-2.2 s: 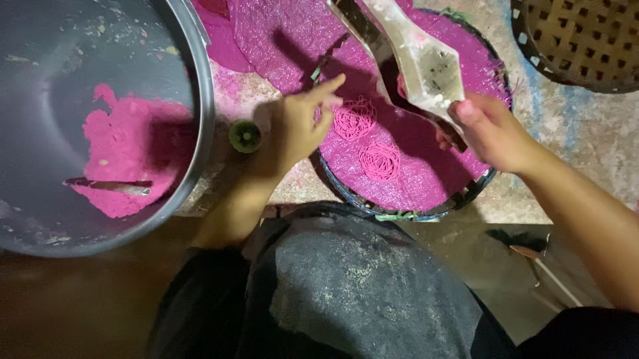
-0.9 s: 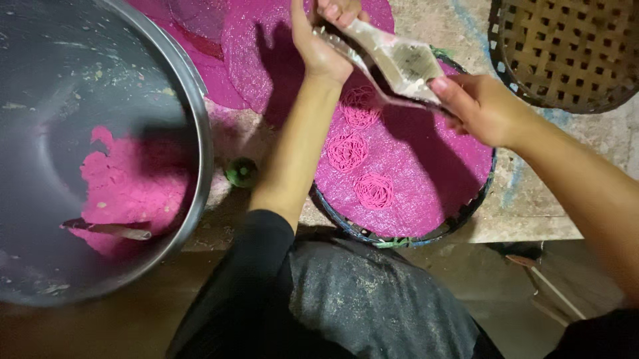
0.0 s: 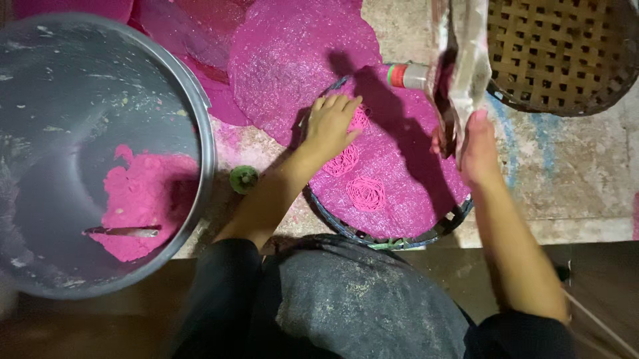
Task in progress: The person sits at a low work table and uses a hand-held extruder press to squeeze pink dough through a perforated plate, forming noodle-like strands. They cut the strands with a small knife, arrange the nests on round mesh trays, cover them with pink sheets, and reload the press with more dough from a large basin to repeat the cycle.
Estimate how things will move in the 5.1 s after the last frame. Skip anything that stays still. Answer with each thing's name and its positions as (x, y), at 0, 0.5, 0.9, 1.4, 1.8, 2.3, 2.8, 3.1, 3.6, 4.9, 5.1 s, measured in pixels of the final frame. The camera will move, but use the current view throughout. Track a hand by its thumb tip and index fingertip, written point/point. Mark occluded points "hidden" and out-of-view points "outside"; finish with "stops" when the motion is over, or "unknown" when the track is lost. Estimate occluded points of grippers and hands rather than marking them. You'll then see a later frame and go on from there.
hand-held dough extruder press: (461, 70) (508, 138) (504, 144) (495, 137) (456, 120) (368, 130) (365, 122) (362, 129) (363, 109) (169, 241) (159, 196)
pink noodle nest: (341, 160) (339, 156) (331, 157) (325, 147) hidden hidden hidden hidden hidden hidden hidden
left hand: (357, 131)/(357, 98) (339, 171)/(342, 132) (329, 160)/(335, 150) (318, 148)/(320, 135) (166, 164)/(151, 125) (266, 80)/(292, 97) (268, 80)/(294, 98) (267, 86)/(292, 104) (309, 85)/(337, 93) (136, 232)/(149, 201) (113, 204)/(125, 185)
right hand: (486, 113)/(444, 125) (524, 182)/(470, 166) (518, 189)/(470, 160) (516, 178)/(465, 156) (488, 146)/(429, 153) (407, 136)/(414, 156) (393, 134)/(406, 136) (393, 138)/(407, 152) (398, 122)/(409, 137) (218, 236)/(219, 223) (235, 163)/(219, 148)

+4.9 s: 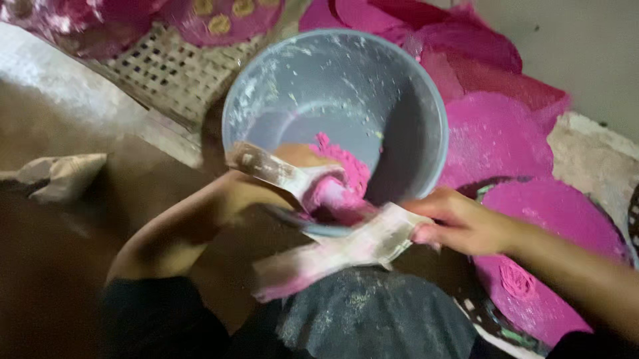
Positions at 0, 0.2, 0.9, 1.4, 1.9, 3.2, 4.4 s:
hand-held dough extruder press: (339, 219) (331, 181) (283, 147) (271, 155) (271, 157) (270, 138) (282, 106)
metal dough spoon: (320, 194) (320, 194) (320, 194) (320, 194) (320, 194) (348, 199) (336, 176)
left hand: (305, 197)/(324, 180) (277, 166)/(290, 158) (289, 173)/(285, 165) (288, 163)/(276, 153) (290, 165)/(276, 151) (288, 150)/(276, 139) (294, 124)/(277, 98)
right hand: (418, 239)/(398, 229) (432, 192)/(429, 174) (350, 192)/(349, 177) (344, 142)/(345, 136) (325, 167)/(316, 156) (375, 202)/(361, 197) (352, 185)/(337, 156)

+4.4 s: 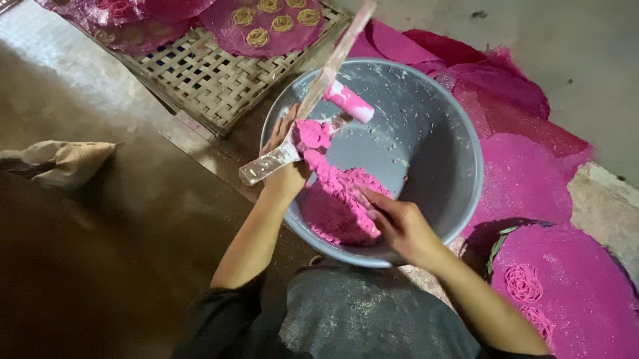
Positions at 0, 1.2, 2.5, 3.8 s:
hand-held dough extruder press: (315, 125) (338, 162) (318, 138) (364, 218)
metal dough spoon: (363, 201) (361, 170) (355, 163) (388, 205)
left hand: (323, 143)/(311, 117) (336, 189)/(337, 151) (321, 154)/(307, 123) (371, 233)/(381, 209)
right hand: (374, 211)/(363, 181) (411, 189)/(407, 178) (370, 188)/(365, 167) (402, 249)/(412, 197)

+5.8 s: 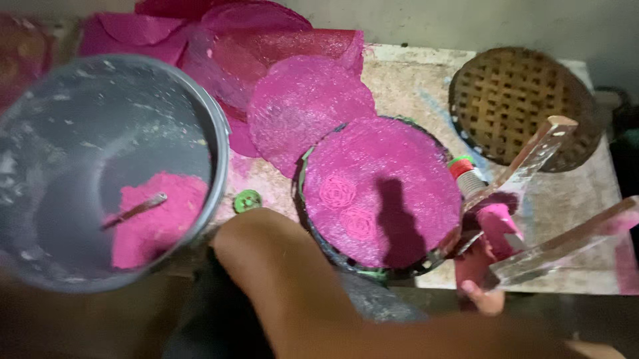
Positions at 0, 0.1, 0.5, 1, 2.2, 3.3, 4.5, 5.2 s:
hand-held dough extruder press: (504, 229) (502, 233) (507, 251) (437, 200) (378, 195) (380, 167) (378, 141) (378, 134)
right hand: (467, 277)/(479, 267) (462, 285)/(471, 266) (477, 307)/(477, 240) (441, 255)/(430, 223) (414, 213)/(410, 240) (411, 190)/(403, 196) (405, 152)/(414, 179) (407, 149)/(403, 167)

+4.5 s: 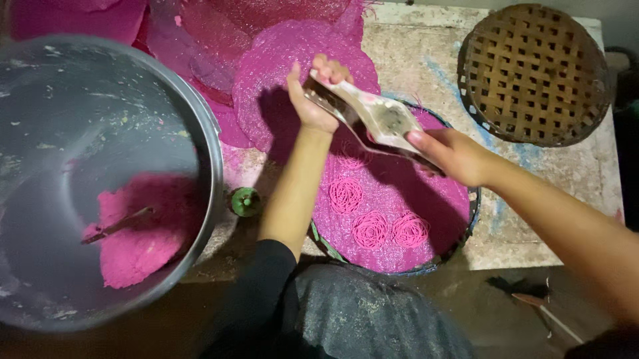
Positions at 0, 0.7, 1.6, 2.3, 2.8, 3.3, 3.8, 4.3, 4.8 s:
hand-held dough extruder press: (381, 122) (380, 112) (410, 159) (408, 159) (411, 150) (424, 180) (444, 177) (453, 172) (463, 160)
left hand: (292, 58)/(315, 69) (332, 63)/(359, 73) (329, 82)/(351, 104) (330, 82)/(351, 107) (381, 111)/(397, 135) (365, 101)/(403, 110) (387, 99)/(403, 125) (394, 100)/(407, 123) (418, 123)/(413, 135)
right hand: (412, 134)/(417, 159) (413, 129)/(406, 146) (440, 176)/(442, 184) (438, 175)/(434, 192) (440, 171)/(442, 189) (463, 198)/(449, 232) (476, 200)/(464, 204) (483, 194)/(478, 196) (494, 186)/(489, 202)

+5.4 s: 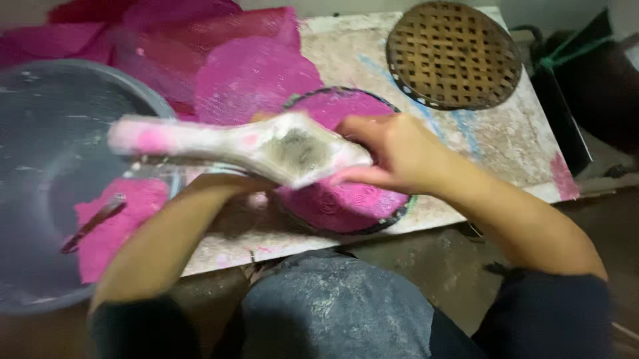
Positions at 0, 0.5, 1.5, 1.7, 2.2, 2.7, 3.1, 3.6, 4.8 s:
hand-held dough extruder press: (290, 152) (160, 268) (42, 236) (40, 238) (55, 232) (74, 218) (121, 202) (68, 203) (111, 202)
metal dough spoon: (95, 222) (95, 222) (152, 203) (154, 181) (194, 208) (164, 182) (89, 218) (71, 199) (82, 218)
left hand: (304, 168)/(314, 144) (144, 264)/(167, 246) (81, 238)/(61, 232) (80, 238)/(57, 236) (85, 227)/(60, 229) (97, 223)/(44, 206) (121, 211)/(114, 193) (90, 207)/(38, 188) (123, 216)/(97, 189)
right hand: (345, 182)/(352, 143) (195, 251)/(199, 241) (176, 198)/(160, 192) (179, 176)/(161, 176) (218, 205)/(198, 205) (196, 162)/(196, 169) (115, 200)/(113, 198) (117, 184)/(101, 177) (105, 201)/(107, 198)

